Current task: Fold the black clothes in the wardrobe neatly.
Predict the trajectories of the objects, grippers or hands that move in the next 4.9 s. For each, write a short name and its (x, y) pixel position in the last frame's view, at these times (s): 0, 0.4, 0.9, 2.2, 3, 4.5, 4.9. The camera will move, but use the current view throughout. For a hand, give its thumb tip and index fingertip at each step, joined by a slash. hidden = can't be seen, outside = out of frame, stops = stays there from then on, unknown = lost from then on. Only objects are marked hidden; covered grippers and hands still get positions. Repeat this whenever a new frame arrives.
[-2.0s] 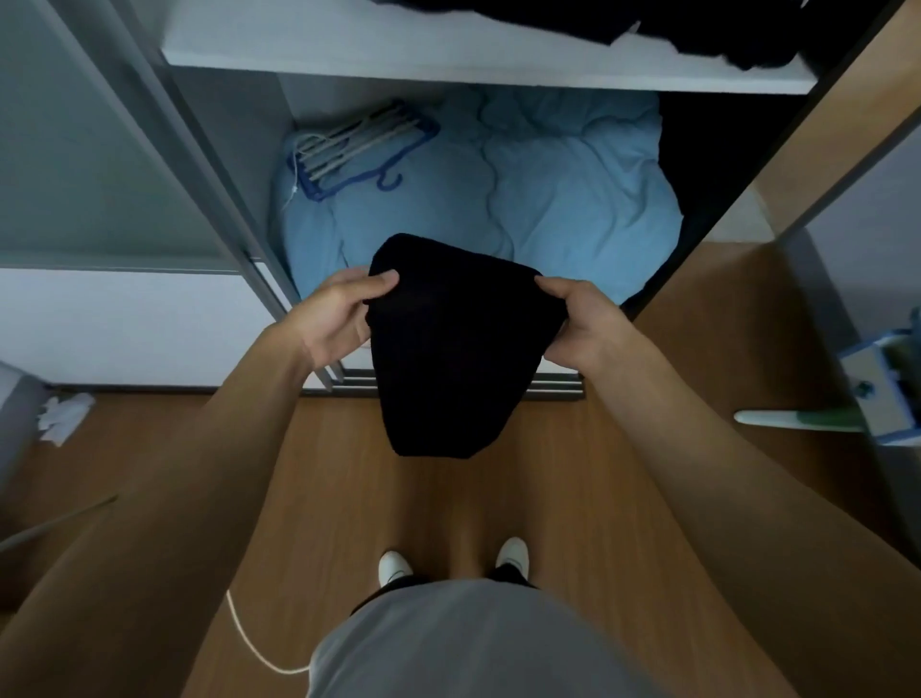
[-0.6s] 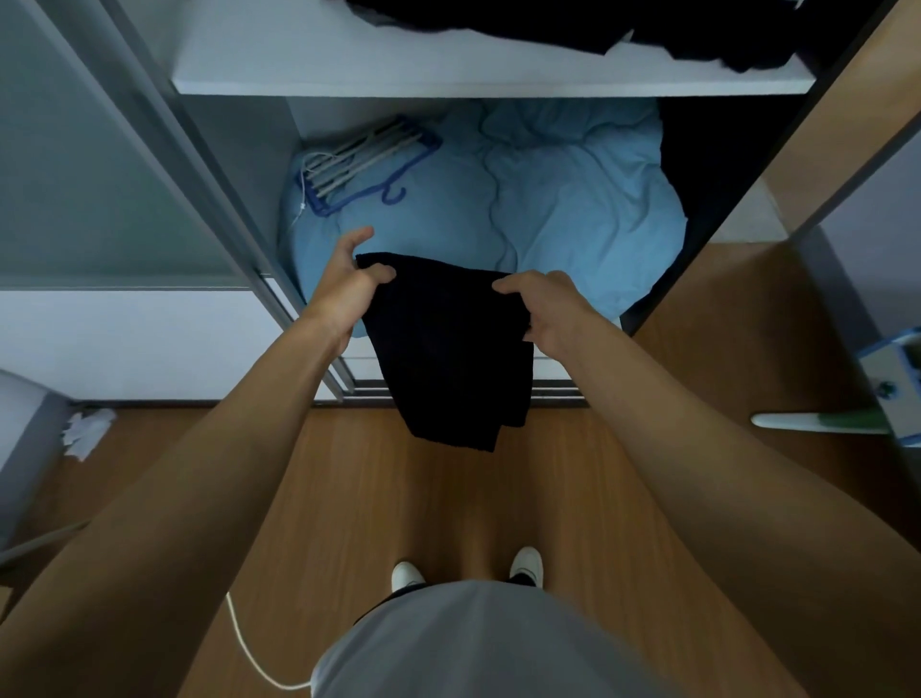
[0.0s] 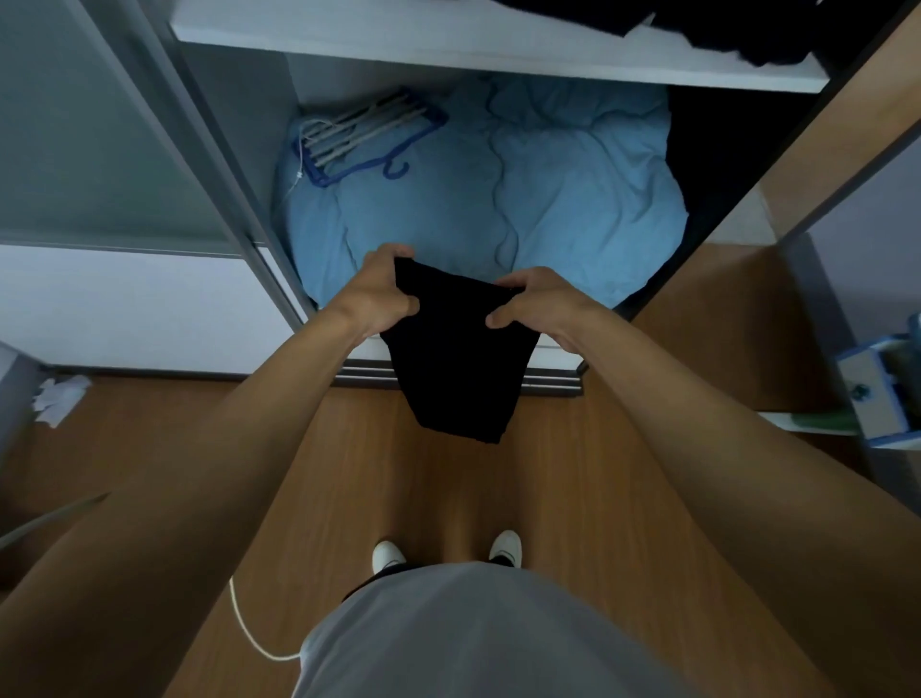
plain black trousers: (458, 348) (457, 351) (454, 297) (450, 363) (459, 406) (333, 344) (303, 188)
left hand: (411, 304)/(409, 253) (407, 285)/(396, 282) (429, 228)/(421, 216) (415, 315)/(412, 306) (425, 381)/(422, 359) (314, 325)/(313, 308) (261, 184)/(277, 163)
right hand: (487, 326)/(483, 290) (488, 304)/(506, 290) (523, 204)/(521, 181) (509, 302)/(497, 301) (509, 368)/(519, 378) (388, 363)/(391, 327) (375, 142)/(379, 179)

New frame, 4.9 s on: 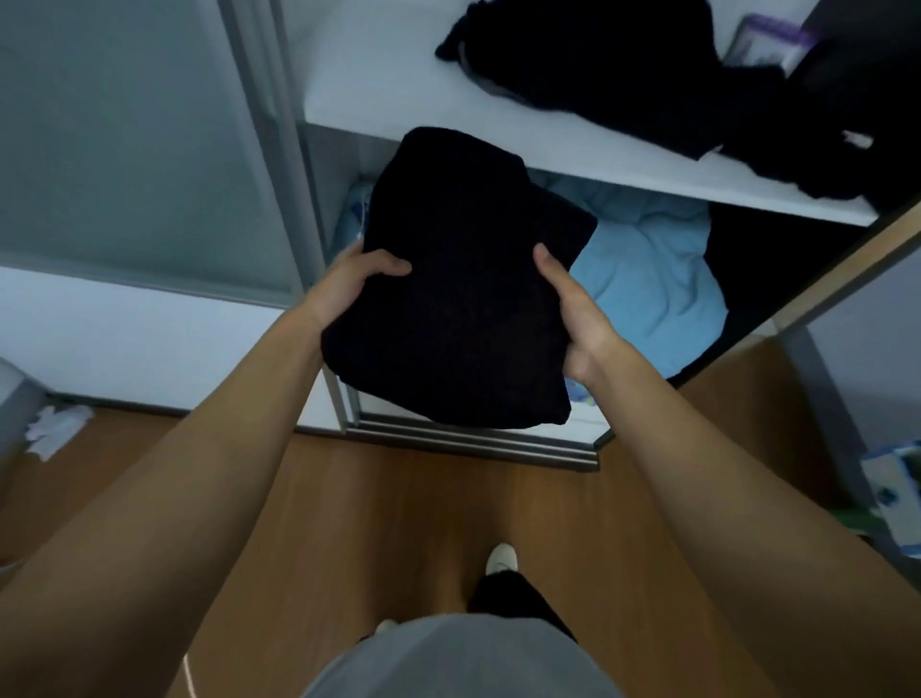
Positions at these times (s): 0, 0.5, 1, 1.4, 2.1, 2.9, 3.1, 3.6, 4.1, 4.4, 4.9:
plain black trousers: (458, 281) (449, 38) (413, 80) (407, 64) (351, 47) stops
black trousers with white-lined waistband: (619, 69) (619, 69) (619, 69) (619, 69) (619, 69) (611, 74) (606, 77) (613, 85) (612, 123) (603, 164) (607, 249)
left hand: (411, 271)/(417, 249) outside (355, 41)/(339, 54) (356, 27)/(338, 1) (393, 47)/(381, 30) (563, 46)/(559, 51) (567, 60)/(570, 54) (644, 103)/(648, 115) (632, 144)/(630, 154) (557, 174)/(552, 205) (591, 236)/(597, 230)
right hand: (528, 247)/(504, 271) outside (453, 52)/(476, 62) (442, 33)/(443, 49) (479, 20)/(468, 26) outside/(647, 6) outside/(621, 2) (652, 25)/(646, 18) (620, 218)/(610, 215) (637, 274)/(630, 265) (661, 393)/(652, 393)

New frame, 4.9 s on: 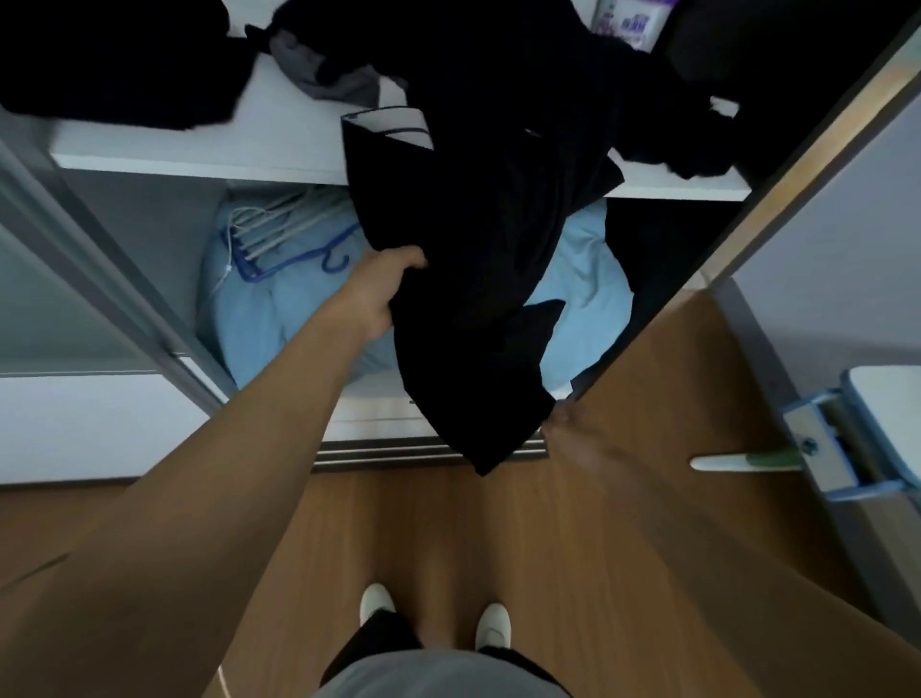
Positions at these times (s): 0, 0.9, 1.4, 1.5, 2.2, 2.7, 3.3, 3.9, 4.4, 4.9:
black trousers with white-lined waistband: (472, 266) (389, 456) (358, 404) (356, 394) (461, 455) (460, 447) (375, 404) (439, 423) (470, 420) (443, 411)
left hand: (428, 268)/(433, 260) (377, 406)/(394, 362) (301, 355)/(310, 339) (289, 348)/(293, 334) (411, 408)/(420, 324) (442, 347)/(422, 346) (419, 350)/(401, 337) (405, 311)/(403, 288) (429, 307)/(451, 332) (457, 288)/(410, 286)
right hand: (544, 426)/(540, 422) (434, 434)/(413, 389) (394, 373)/(387, 334) (396, 372)/(384, 338) (424, 382)/(426, 381) (476, 343)/(511, 305) (466, 326)/(470, 336) (471, 318)/(488, 331) (528, 321)/(546, 343) (490, 323)/(519, 335)

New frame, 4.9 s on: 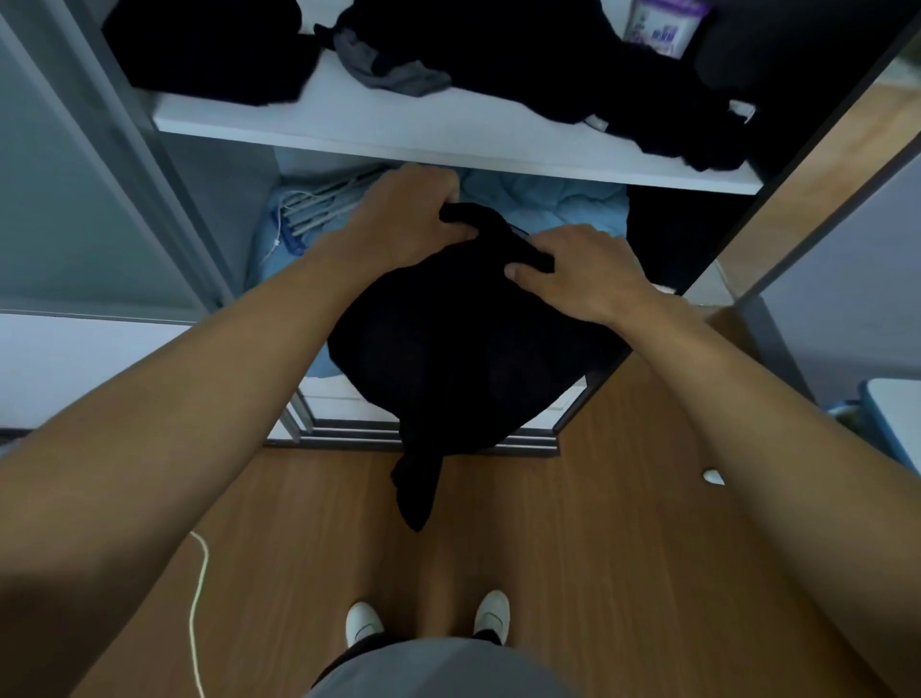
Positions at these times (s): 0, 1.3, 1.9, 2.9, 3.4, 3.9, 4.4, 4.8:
black trousers with white-lined waistband: (460, 343) (411, 354) (410, 347) (437, 377) (435, 355) (457, 353) (477, 363) (467, 350)
left hand: (480, 230)/(441, 224) (458, 252)/(445, 259) (449, 248)/(443, 247) (412, 286)/(423, 283) (403, 273)/(403, 283) (407, 293)/(399, 263) (451, 293)/(453, 277) (436, 275)/(441, 275)
right hand: (505, 261)/(530, 276) (530, 308)/(502, 311) (495, 317)/(511, 318) (445, 346)/(488, 360) (486, 346)/(525, 353) (504, 281)/(508, 252) (540, 286)/(529, 292) (527, 307)/(518, 304)

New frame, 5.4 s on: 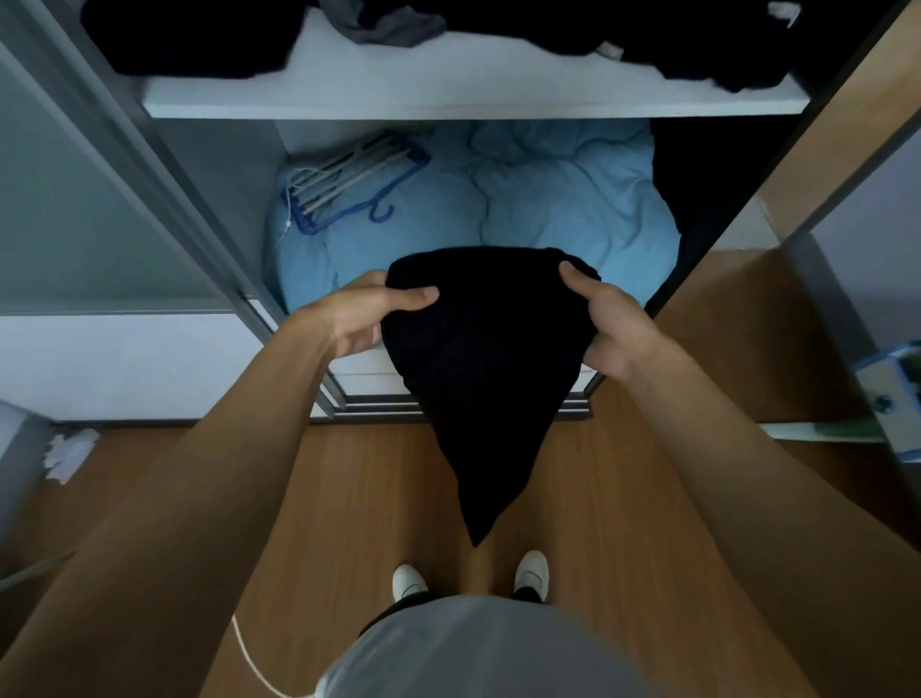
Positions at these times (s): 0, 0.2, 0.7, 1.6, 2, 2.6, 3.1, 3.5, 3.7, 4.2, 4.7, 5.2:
black trousers with white-lined waistband: (486, 360) (493, 359) (489, 389) (502, 382) (481, 360) (478, 370) (467, 400) (476, 378) (481, 374) (475, 399) (466, 413) (471, 377)
left hand: (438, 290)/(446, 292) (441, 279)/(451, 285) (451, 318)/(459, 322) (456, 307)/(462, 304) (422, 270)/(446, 282) (439, 326)/(440, 317) (419, 328)/(418, 333) (414, 318)/(412, 281) (420, 307)/(425, 278) (411, 312)/(429, 307) (441, 357)/(444, 326) (412, 333)/(398, 329)
right hand: (551, 267)/(536, 279) (571, 274)/(550, 285) (562, 313)/(540, 323) (561, 310)/(536, 320) (554, 301)/(530, 303) (535, 318)/(523, 320) (534, 337)/(527, 341) (540, 335)/(529, 310) (557, 323)/(541, 300) (546, 341)/(524, 334) (524, 391)/(518, 363) (526, 331)/(527, 338)

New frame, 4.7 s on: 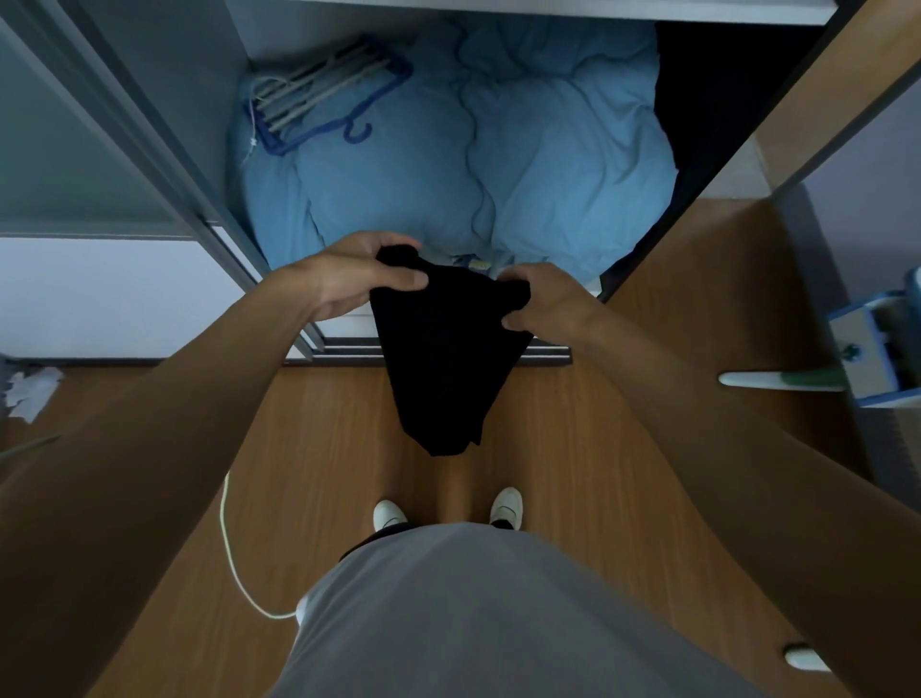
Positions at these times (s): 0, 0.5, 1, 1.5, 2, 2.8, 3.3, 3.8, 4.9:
black trousers with white-lined waistband: (446, 345) (452, 307) (484, 319) (476, 267) (453, 303) (407, 315) (372, 308) (373, 341) outside
left hand: (421, 284)/(425, 251) (389, 258)/(374, 252) (443, 269)/(433, 237) (452, 200)/(454, 193) (318, 197)/(365, 208) (352, 279)/(344, 209) (318, 299)/(316, 242) (347, 321)/(340, 293) outside
right hand: (508, 323)/(502, 295) (512, 257)/(513, 266) (526, 202)/(509, 205) (530, 269)/(520, 262) (476, 257)/(479, 244) (455, 270)/(497, 236) (420, 288)/(417, 292) (363, 280)/(365, 270) outside

